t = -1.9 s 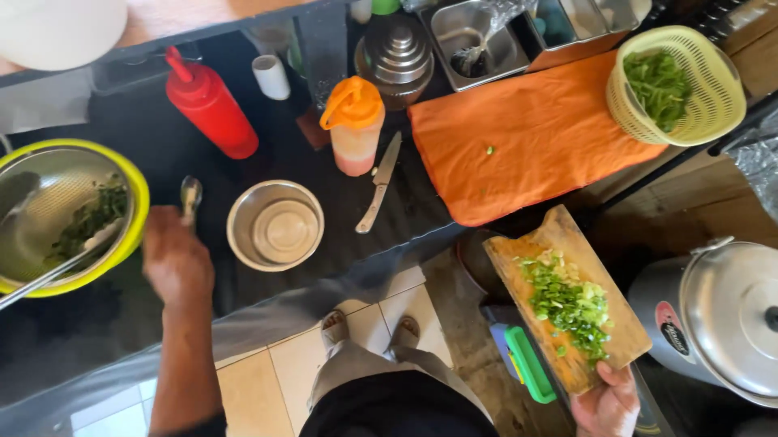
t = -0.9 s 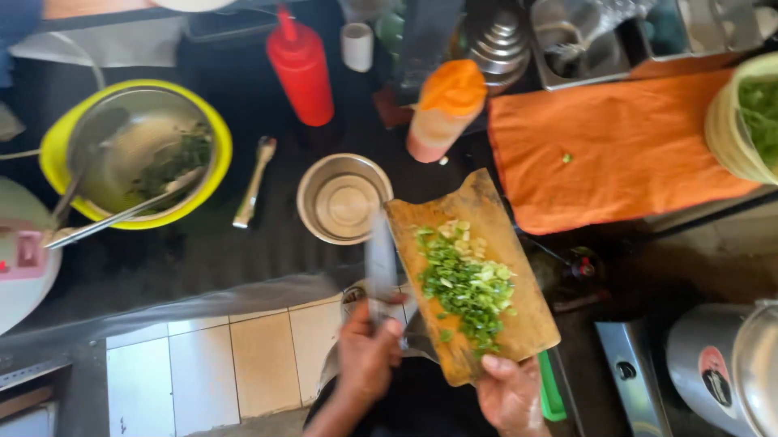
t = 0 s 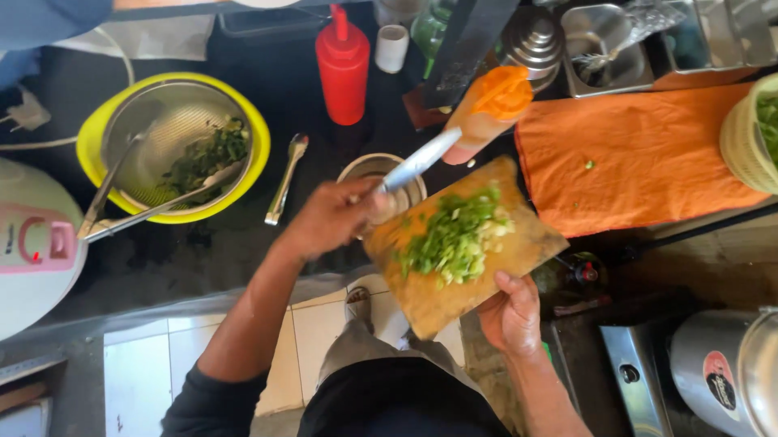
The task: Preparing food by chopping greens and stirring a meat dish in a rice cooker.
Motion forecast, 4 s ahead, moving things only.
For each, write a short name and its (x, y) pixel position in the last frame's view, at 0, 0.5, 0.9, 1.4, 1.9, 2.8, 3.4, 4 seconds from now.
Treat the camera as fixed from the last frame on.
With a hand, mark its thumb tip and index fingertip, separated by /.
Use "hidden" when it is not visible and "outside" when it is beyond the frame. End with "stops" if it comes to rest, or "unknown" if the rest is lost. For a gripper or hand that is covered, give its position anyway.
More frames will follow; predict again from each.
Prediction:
wooden cutting board: (464, 246) (468, 238) (458, 244) (446, 234) (453, 248) (419, 265) (457, 242) (480, 263)
kitchen knife: (411, 168) (373, 265) (326, 198) (384, 269) (328, 205) (369, 215) (377, 227) (346, 212)
chopped green onions: (456, 237) (455, 226) (459, 229) (444, 219) (454, 219) (374, 188) stops
left hand: (384, 214)/(393, 197) (332, 275)/(343, 253) (299, 217)/(303, 195) (344, 282)/(352, 261) (296, 233)/(295, 213) (337, 239)/(339, 221) (342, 257)/(352, 247) (302, 244)/(324, 219)
right hand: (504, 274)/(492, 245) (489, 277)/(491, 249) (479, 278)/(480, 253) (464, 273)/(460, 245) (475, 285)/(471, 253) (446, 289)/(432, 268) (486, 279)/(481, 249) (506, 304)/(504, 270)

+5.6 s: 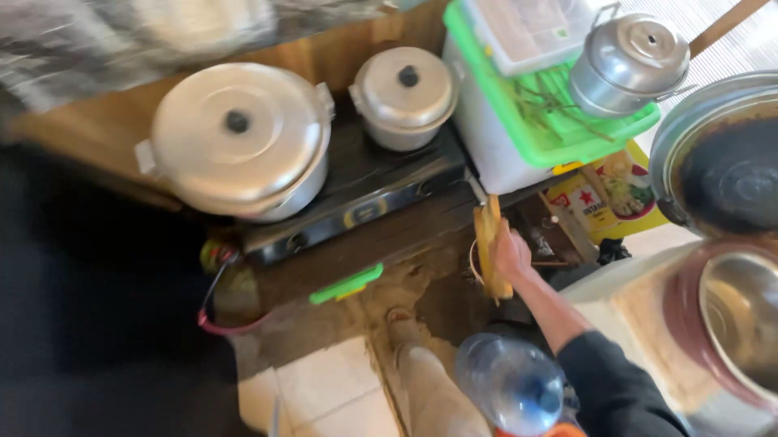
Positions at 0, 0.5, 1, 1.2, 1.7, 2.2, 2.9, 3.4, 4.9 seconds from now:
wooden cutting board: (490, 248) (459, 137) (466, 153) stops
kitchen knife: hidden hidden hidden (438, 223) (464, 214) (505, 229) (500, 423) outside outside
right hand: (493, 244)/(501, 228) (473, 149)/(474, 131) (466, 184)/(464, 178) (447, 237)/(439, 239) (462, 216)/(460, 219) (526, 214)/(522, 214) outside outside outside

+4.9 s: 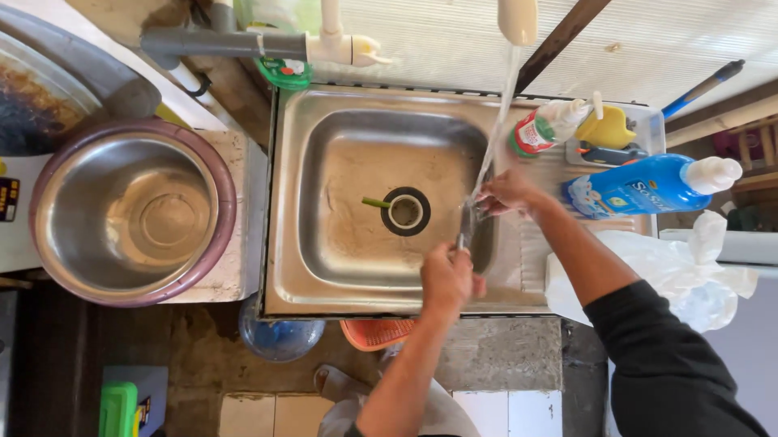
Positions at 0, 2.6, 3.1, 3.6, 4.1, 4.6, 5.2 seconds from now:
left hand: (466, 250)/(466, 254) outside outside outside outside outside outside

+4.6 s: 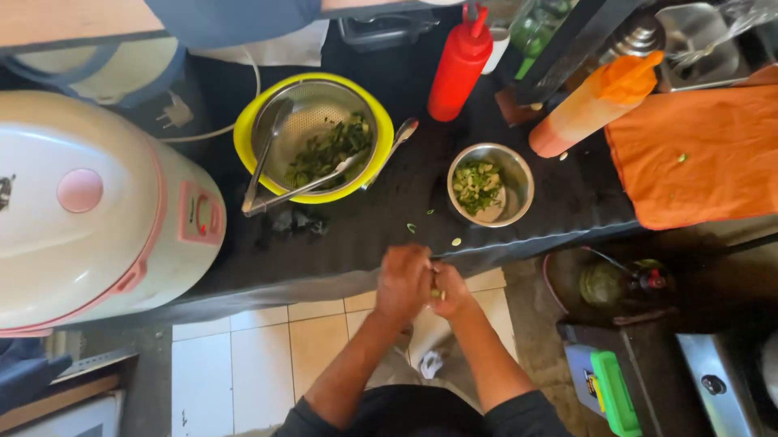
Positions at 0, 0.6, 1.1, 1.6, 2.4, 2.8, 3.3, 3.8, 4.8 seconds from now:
left hand: (423, 259)/(425, 244) (440, 215)/(436, 204) (477, 274)/(476, 269) (506, 243)/(499, 225) (575, 177)/(575, 167) (569, 209)/(578, 194) (560, 274)/(559, 260) (431, 193)/(420, 182) (457, 142)/(445, 92)
right hand: (430, 262)/(411, 262) (450, 249)/(439, 246) (462, 247)/(449, 247) (516, 184)/(519, 163) (679, 172)/(673, 166) (681, 197)/(675, 192) (568, 182)/(568, 172) (545, 199)/(541, 191) (590, 225)/(578, 216)

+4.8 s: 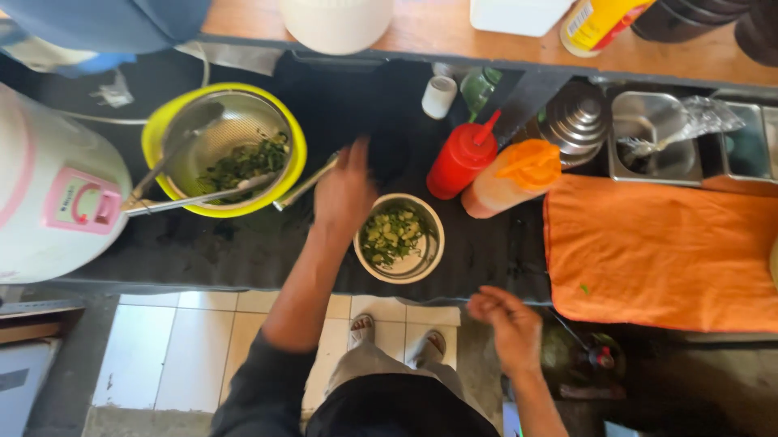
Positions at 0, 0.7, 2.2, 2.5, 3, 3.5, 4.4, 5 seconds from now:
small steel bowl: (400, 238) (378, 172) (373, 167) (350, 145) stops
chopped green onions: (391, 235) (377, 175) (371, 172) (351, 150) stops
small steel tongs: (304, 186) (304, 231) (303, 219) (310, 218) (324, 198) (341, 175) stops
left hand: (375, 188)/(366, 138) (295, 251)/(280, 234) (294, 247)/(284, 234) (303, 247)/(296, 243) (333, 191)/(329, 182) (468, 310)/(473, 307) (483, 334)/(490, 339) (475, 330)/(489, 356)
right hand: (495, 300)/(488, 287) (396, 201)/(400, 191) (399, 197)/(420, 183) (373, 178)/(383, 170) (496, 307)/(495, 294) (535, 247)/(544, 228) (586, 290)/(584, 286) (460, 379)/(460, 360)

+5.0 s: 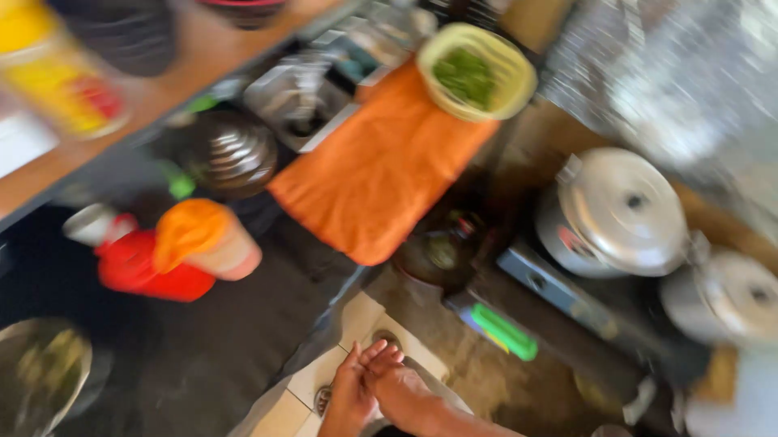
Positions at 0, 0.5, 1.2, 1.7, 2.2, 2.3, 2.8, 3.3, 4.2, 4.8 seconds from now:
small steel bowl: (39, 376) (39, 376) (39, 376) (39, 376) (39, 376) (39, 376) (60, 352) (55, 361) stops
chopped green onions: (46, 370) (46, 370) (46, 370) (46, 370) (46, 370) (46, 370) (65, 362) (70, 357) stops
small steel tongs: (53, 431) (53, 431) (53, 431) (53, 431) (53, 431) (53, 431) (86, 381) (80, 389) stops
left hand: (357, 344)/(385, 346) (418, 362)/(454, 382) (430, 432)/(427, 418) (423, 413)/(417, 412) outside outside outside outside outside outside
right hand: (380, 393)/(367, 381) (443, 416)/(440, 405) outside unknown

